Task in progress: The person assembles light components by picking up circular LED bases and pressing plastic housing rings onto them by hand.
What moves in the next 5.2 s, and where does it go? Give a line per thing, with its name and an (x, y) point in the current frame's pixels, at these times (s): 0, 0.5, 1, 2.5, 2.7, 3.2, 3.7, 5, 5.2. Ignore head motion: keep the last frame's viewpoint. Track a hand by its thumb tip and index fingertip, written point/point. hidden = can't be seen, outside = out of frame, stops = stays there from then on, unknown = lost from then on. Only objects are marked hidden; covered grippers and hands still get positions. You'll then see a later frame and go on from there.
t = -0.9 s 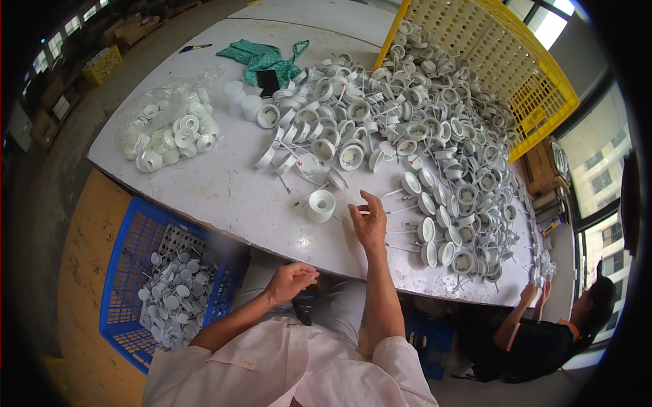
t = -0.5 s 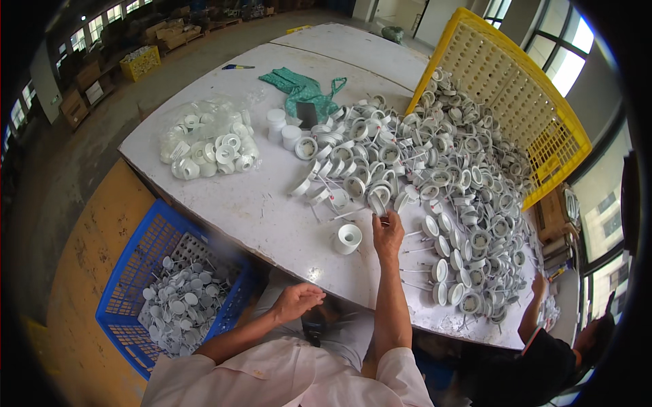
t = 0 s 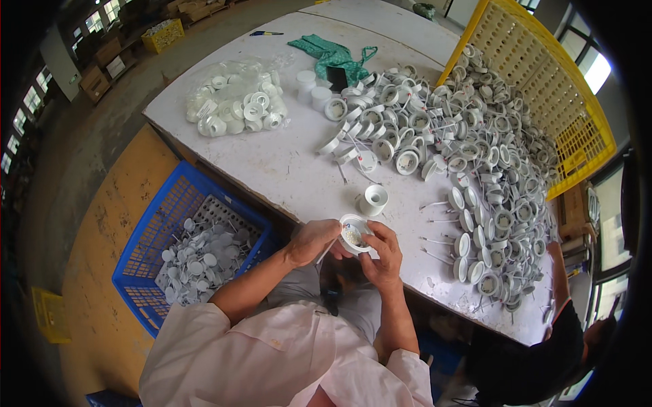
white round LED base with wire: (354, 234) (348, 239) (342, 254) (334, 249) (336, 246) (342, 247) (341, 248) (343, 256) (342, 255)
white plastic housing ring: (376, 195) (376, 195) (376, 195) (390, 195) (388, 207) (343, 247) (341, 247) (343, 255) (341, 254)
left hand: (337, 227)/(349, 234) (340, 253)/(348, 241) (333, 267)/(341, 257) (329, 264)/(336, 254) (333, 258)/(339, 253) (337, 254)/(342, 250) (334, 256)/(340, 251) stops
right hand: (363, 251)/(363, 236) (348, 269)/(371, 226) (338, 276)/(352, 233) (385, 206)/(399, 192) (385, 219)/(397, 205) (341, 266)/(351, 235) (335, 270)/(347, 235) (346, 257)/(348, 248) (347, 255)/(346, 248)

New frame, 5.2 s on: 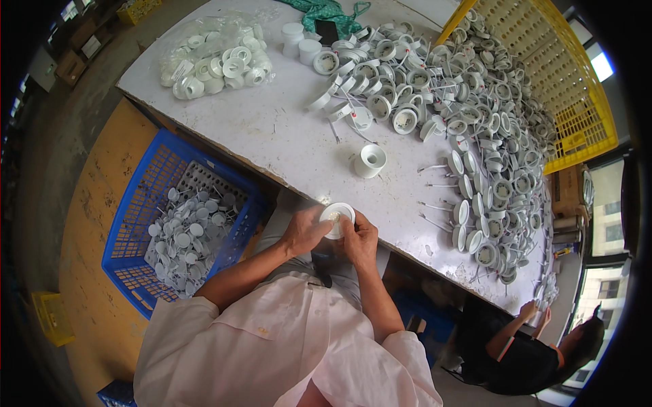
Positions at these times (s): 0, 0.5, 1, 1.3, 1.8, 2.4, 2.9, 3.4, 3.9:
white round LED base with wire: (337, 220) (333, 218) (359, 221) (442, 195) (454, 191) stops
white plastic housing ring: (337, 219) (333, 217) (360, 221) (442, 195) (454, 191) stops
white round LED base with wire: (427, 130) (427, 130) (427, 130) (427, 130) (427, 130) (427, 130) (433, 142) (443, 199) (375, 247)
left hand: (328, 224)/(330, 217) (324, 222)/(328, 214) (341, 230)/(343, 223) (342, 228)/(344, 219) (335, 235)/(337, 229) (320, 236)/(323, 230) (322, 239)/(324, 234) (372, 231)/(375, 203) (367, 222)/(370, 230)
right hand: (342, 219)/(341, 211) (338, 220)/(347, 205) (348, 236)/(368, 203) (426, 203)/(441, 184) (444, 193)/(457, 187) (414, 144)/(437, 127) (417, 150)/(437, 134) (417, 204)/(462, 184) (364, 258)/(379, 219)

